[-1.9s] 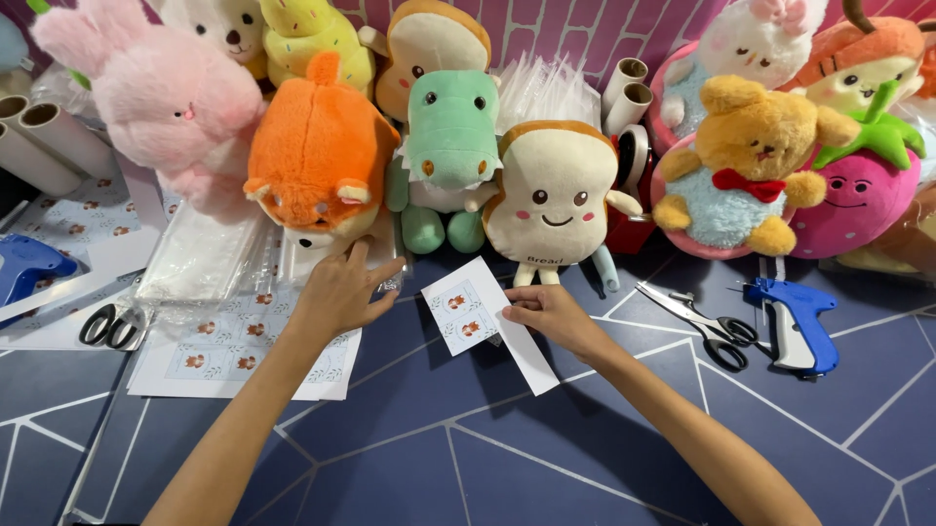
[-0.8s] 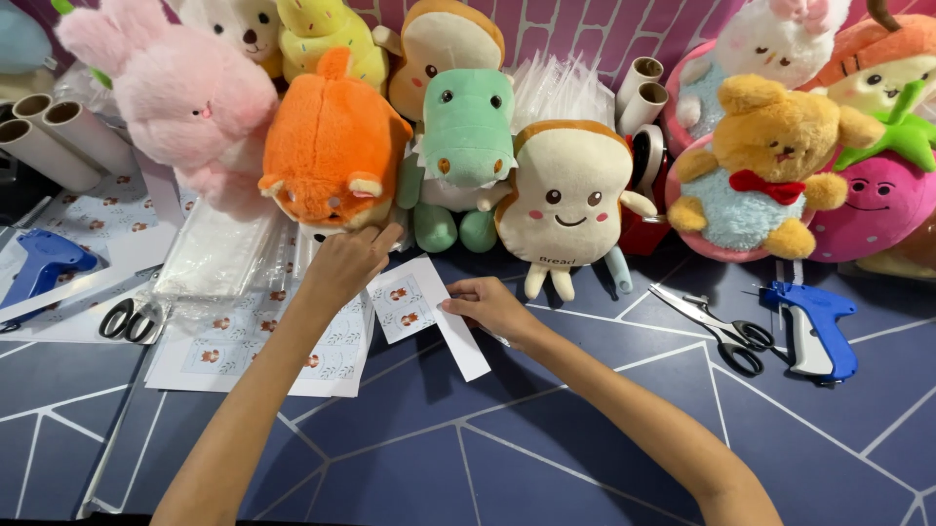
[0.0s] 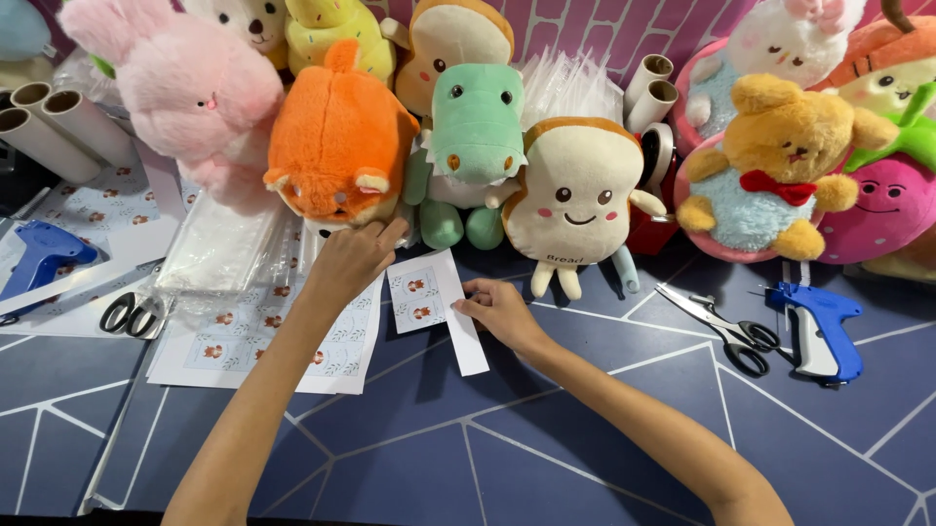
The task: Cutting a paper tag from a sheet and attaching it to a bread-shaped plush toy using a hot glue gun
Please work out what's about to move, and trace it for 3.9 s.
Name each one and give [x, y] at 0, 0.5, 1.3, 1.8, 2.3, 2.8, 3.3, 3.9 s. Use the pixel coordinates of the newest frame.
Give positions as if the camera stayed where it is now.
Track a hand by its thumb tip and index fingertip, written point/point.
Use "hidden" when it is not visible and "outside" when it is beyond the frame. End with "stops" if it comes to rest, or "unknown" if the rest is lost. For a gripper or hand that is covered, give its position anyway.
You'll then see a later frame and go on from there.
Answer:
printed paper offcut with white strip: [437, 298] [429, 300] [413, 300] [415, 309] [425, 339] [408, 305] stops
small paper tag with bear print: [421, 313] [410, 311] [463, 317] [498, 320] [509, 322] [553, 340] [553, 343] [582, 327]
left hand: [385, 246]/[400, 224] [387, 248]/[399, 226] [407, 260]/[387, 240] [418, 282]/[391, 254] [477, 296]/[476, 281] [538, 338]/[538, 318] [551, 355]/[548, 322] [576, 320]/[567, 300]
right hand: [458, 305]/[457, 292] [443, 306]/[445, 292] [416, 285]/[426, 276] [489, 287]/[479, 277] [527, 348]/[522, 327] [576, 361]/[570, 339] [573, 358]/[575, 329] [593, 336]/[596, 335]

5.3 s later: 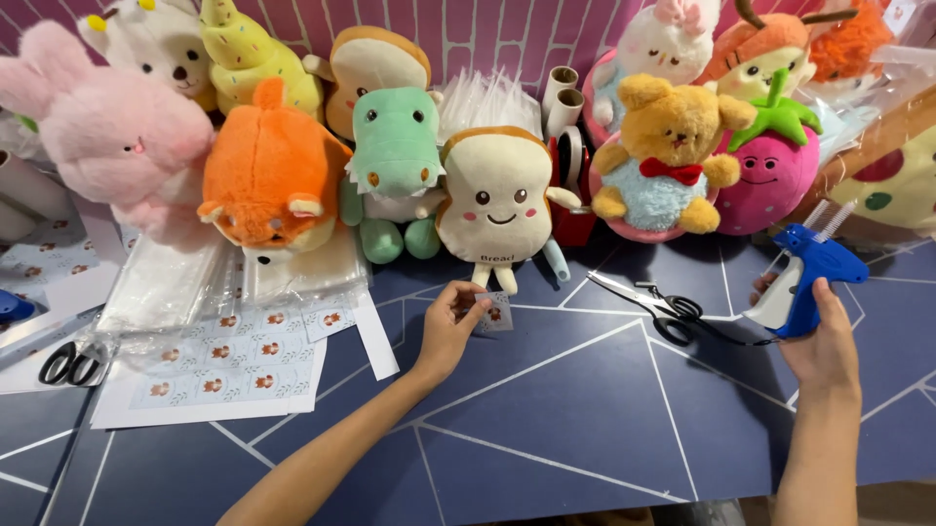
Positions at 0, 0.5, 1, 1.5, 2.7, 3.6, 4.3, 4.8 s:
small paper tag with bear print: [494, 313] [515, 218] [537, 191] [543, 199] [547, 193] [554, 187] [555, 197] [637, 148]
blue and white tagging gun: [806, 278] [696, 233] [634, 215] [618, 239] [612, 241] [611, 243] [610, 234] [686, 188]
left hand: [489, 300]/[485, 295] [506, 197]/[501, 195] [531, 173]/[527, 171] [542, 178]/[538, 178] [548, 183]/[545, 181] [547, 180]/[553, 184] [550, 180]/[553, 175] [466, 136]/[468, 133]
right hand: [818, 278]/[790, 266] [692, 249]/[666, 214] [593, 218]/[589, 218] [574, 239]/[564, 252] [570, 234]/[562, 247] [568, 228]/[561, 243] [566, 224]/[558, 241] [650, 167]/[642, 184]

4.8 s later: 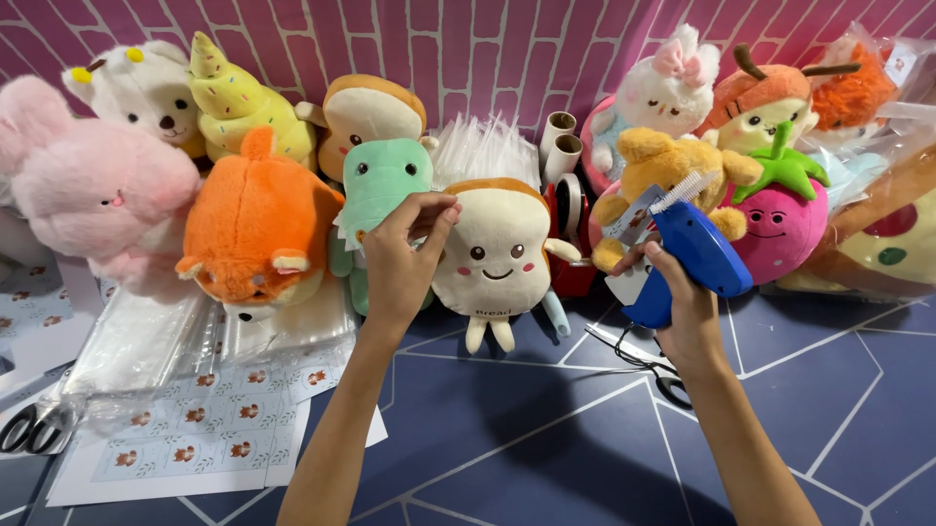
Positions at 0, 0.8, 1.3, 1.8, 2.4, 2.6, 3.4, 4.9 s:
small paper tag with bear print: [635, 219] [645, 214] [618, 224] [571, 257] [559, 270] [559, 270] [565, 267] [567, 267]
blue and white tagging gun: [687, 259] [705, 255] [669, 255] [626, 274] [584, 309] stops
left hand: [452, 208]/[455, 203] [551, 253]/[554, 234] [549, 240]/[551, 237] [549, 240]/[540, 233] [553, 246]/[548, 243] stops
right hand: [649, 241]/[641, 256] [661, 246]/[648, 240] [627, 255]/[618, 253] [595, 287]/[596, 289] [574, 306]/[583, 292] stops

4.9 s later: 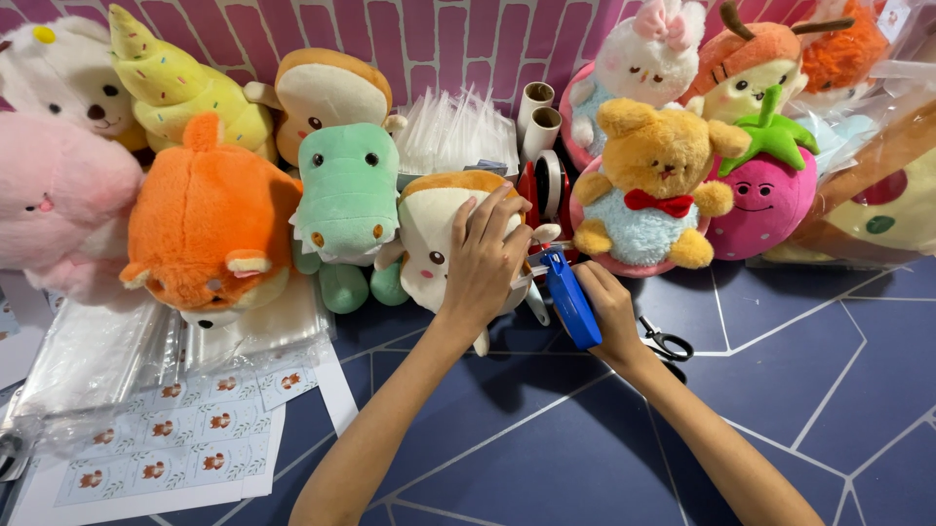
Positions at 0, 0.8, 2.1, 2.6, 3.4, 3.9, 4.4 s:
small paper tag with bear print: [544, 254] [554, 253] [557, 245] stops

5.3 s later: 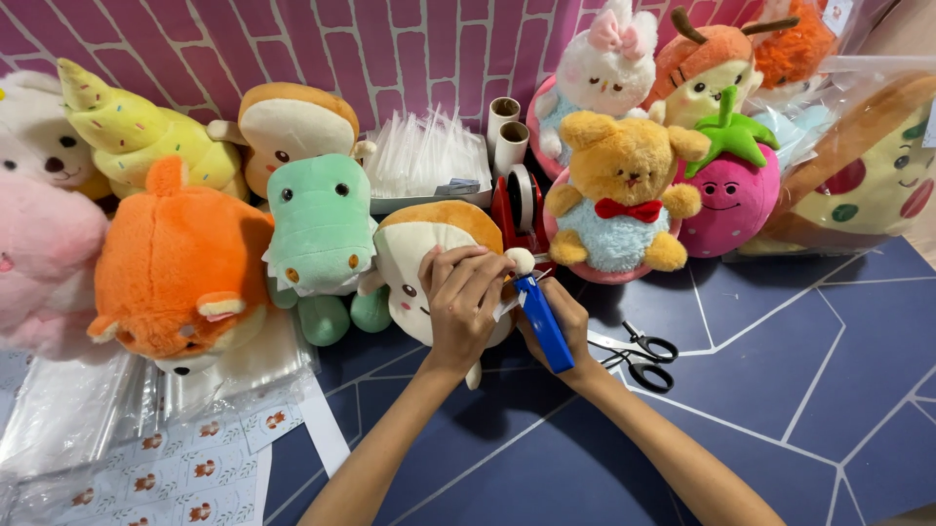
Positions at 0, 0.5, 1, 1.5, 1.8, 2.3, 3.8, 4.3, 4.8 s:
small paper tag with bear print: [532, 275] [530, 265] [566, 240] [540, 231] [543, 223] [535, 227] [518, 230] [533, 222] [531, 225]
blue and white tagging gun: [543, 323] [547, 320] [585, 296] [562, 285] [565, 276] [567, 276] [556, 272] [565, 267] [562, 276]
left hand: [507, 267]/[512, 262] [506, 259]/[510, 247] [504, 252]/[510, 241] [515, 259]/[512, 253] [512, 268]/[515, 256] [495, 264]/[505, 257] [500, 267]/[502, 250] [489, 262]/[496, 260] [510, 269]/[501, 272]
right hand: [521, 297]/[523, 305] [527, 295]/[529, 303] [549, 275]/[558, 274] [513, 281]/[532, 253] [539, 261]/[545, 247] [533, 258]/[537, 255] [518, 265]/[523, 253] [518, 263]/[529, 255] [523, 268]/[532, 250]

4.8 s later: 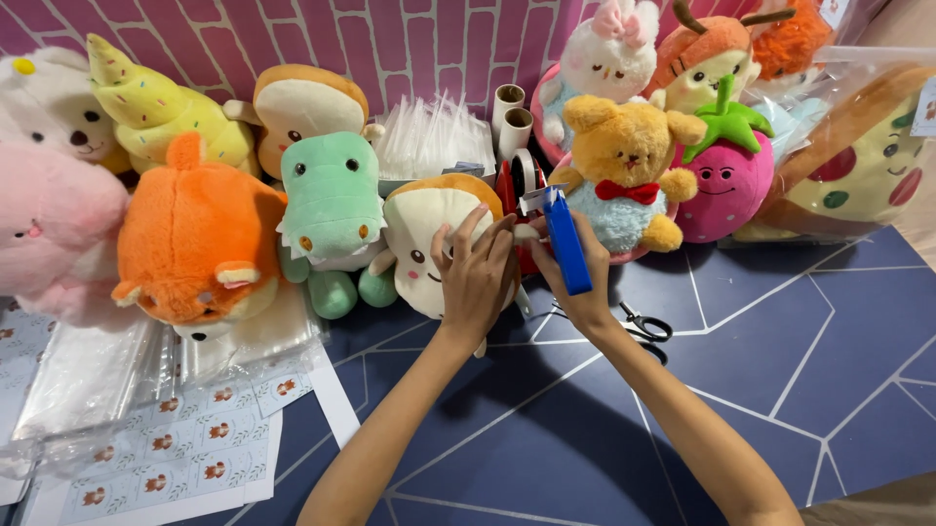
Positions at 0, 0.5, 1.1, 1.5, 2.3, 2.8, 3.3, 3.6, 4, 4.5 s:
small paper tag with bear print: [538, 197] [547, 199] [557, 266] [543, 260] [539, 255] [540, 251] [539, 247] [543, 249] [538, 249] [536, 247]
blue and white tagging gun: [566, 245] [576, 247] [585, 312] [564, 303] [560, 299] [555, 298] [548, 296] [552, 300] [545, 299] [539, 298]
left hand: [517, 239]/[509, 243] [508, 242]/[514, 228] [517, 235]/[518, 233] [519, 239]/[522, 232] [519, 239]/[521, 237] [523, 240]/[523, 241] [524, 245]/[523, 242] [525, 239]/[529, 219] [519, 240]/[527, 228] [517, 249]/[531, 236]
right hand: [529, 239]/[538, 221] [543, 237]/[553, 218] [561, 285]/[565, 279] [552, 285]/[557, 272] [545, 284]/[550, 270] [543, 288]/[546, 276] [541, 292]/[544, 274] [544, 291]/[550, 280] [537, 290]/[546, 281] [529, 292]/[540, 281]

